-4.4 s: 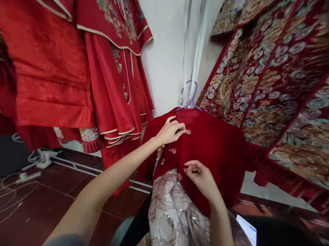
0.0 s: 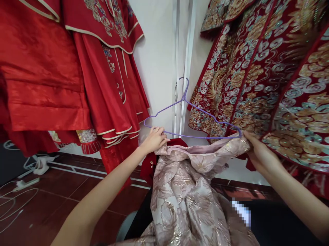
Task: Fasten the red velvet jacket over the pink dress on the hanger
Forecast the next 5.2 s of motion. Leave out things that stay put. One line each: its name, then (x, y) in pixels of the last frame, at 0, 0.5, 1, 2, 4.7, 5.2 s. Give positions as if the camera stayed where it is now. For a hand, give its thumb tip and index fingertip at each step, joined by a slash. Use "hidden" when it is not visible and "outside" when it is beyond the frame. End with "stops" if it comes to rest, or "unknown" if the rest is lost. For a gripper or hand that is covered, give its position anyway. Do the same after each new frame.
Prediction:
red velvet jacket: (148, 166) (148, 166) (148, 166) (148, 166) (150, 148) (149, 144)
pink brocade dress: (186, 197) (186, 196) (187, 196) (187, 195) (184, 205) (184, 205)
purple hanger: (185, 113) (185, 112) (185, 112) (186, 111) (183, 100) (183, 100)
left hand: (169, 140)/(165, 140) (167, 140)/(162, 140) (169, 143)/(164, 141) (144, 132)/(144, 132) (152, 126)/(152, 125) (152, 123)/(152, 121)

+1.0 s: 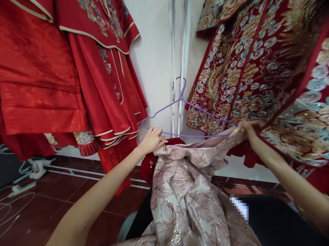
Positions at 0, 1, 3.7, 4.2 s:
red velvet jacket: (148, 167) (148, 167) (148, 148) (148, 144)
pink brocade dress: (186, 195) (187, 194) (183, 203) (183, 203)
purple hanger: (182, 111) (184, 110) (180, 100) (180, 100)
left hand: (167, 142)/(162, 141) (142, 132)/(142, 132) (150, 126)/(150, 126) (150, 123)/(150, 122)

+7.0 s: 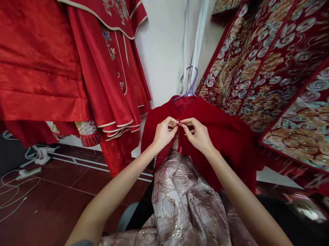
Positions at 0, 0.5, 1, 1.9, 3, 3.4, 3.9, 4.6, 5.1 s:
left hand: (177, 127)/(177, 125) (182, 128)/(179, 127) (180, 128)/(180, 128) (174, 134)/(182, 137) (182, 138)/(185, 145) (159, 136)/(161, 136) (161, 137)/(164, 136) (164, 139)/(164, 135) (163, 141)/(165, 137)
right hand: (184, 126)/(181, 123) (185, 125)/(182, 122) (184, 125)/(184, 120) (183, 143)/(186, 138) (180, 150)/(187, 148) (172, 148)/(178, 146) (171, 143)/(171, 139) (169, 137)/(169, 135) (176, 145)/(173, 142)

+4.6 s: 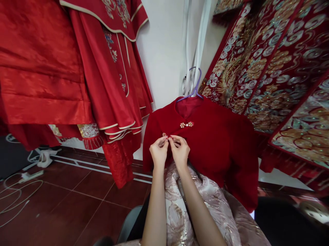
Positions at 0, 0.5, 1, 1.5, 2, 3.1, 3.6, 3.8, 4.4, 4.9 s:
left hand: (168, 140)/(167, 137) (166, 143)/(168, 138) (171, 162)/(167, 157) (174, 163)/(172, 157) (171, 161)/(170, 156) (170, 158)/(170, 157) (164, 157)/(164, 153) (165, 158)/(168, 155) (172, 158)/(170, 157) (174, 157)/(171, 157)
right hand: (172, 139)/(172, 136) (180, 147)/(176, 144) (192, 157)/(189, 153) (187, 160)/(186, 159) (174, 153)/(173, 152) (174, 154)/(173, 153) (183, 149)/(182, 147) (182, 150)/(180, 149) (178, 157)/(175, 154) (177, 157)/(175, 155)

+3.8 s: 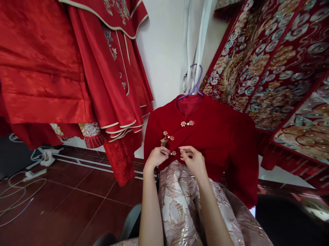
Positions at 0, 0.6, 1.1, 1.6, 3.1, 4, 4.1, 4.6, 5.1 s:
red velvet jacket: (200, 139) (200, 139) (200, 139) (200, 139) (202, 138) (206, 138) (204, 138) (203, 141) (210, 127)
left hand: (166, 157)/(169, 153) (173, 156)/(171, 155) (175, 155)/(171, 155) (165, 135)/(173, 140) (186, 123)/(187, 121) (191, 123)/(187, 125) (192, 124)/(187, 126) (191, 124)/(188, 121) (171, 120)/(173, 108)
right hand: (182, 148)/(181, 147) (178, 155)/(176, 152) (177, 155)/(176, 153) (177, 157)/(176, 155) (190, 173)/(192, 170) (199, 167)/(204, 165) (197, 160)/(200, 159) (195, 101)/(209, 80) (221, 118)/(229, 94)

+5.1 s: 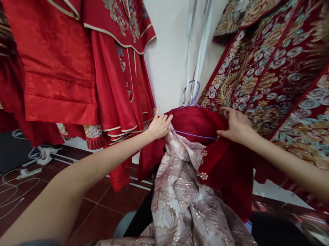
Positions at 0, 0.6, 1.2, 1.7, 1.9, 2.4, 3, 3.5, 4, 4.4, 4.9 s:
red velvet jacket: (206, 137) (211, 129) (210, 132) (206, 130) (207, 128) (205, 128) (198, 125) (203, 135) (153, 162) stops
pink brocade dress: (185, 197) (185, 197) (185, 197) (185, 197) (185, 197) (185, 197) (185, 197) (185, 197) (185, 197) (191, 199) (191, 201)
left hand: (170, 127)/(172, 117) (161, 125)/(169, 113) (159, 127)/(168, 114) (157, 126)/(167, 114) (154, 125)/(167, 114) (153, 121)/(165, 111) (150, 121)/(154, 116) (158, 134)/(160, 136) (149, 122)/(152, 121) (167, 120)/(167, 118) (160, 119)/(161, 119)
right hand: (217, 130)/(224, 108) (243, 131)/(241, 123) (244, 230)/(247, 228) (236, 173)/(240, 179) (218, 133)/(226, 116) (220, 134)/(228, 119) (238, 130)/(233, 121) unknown

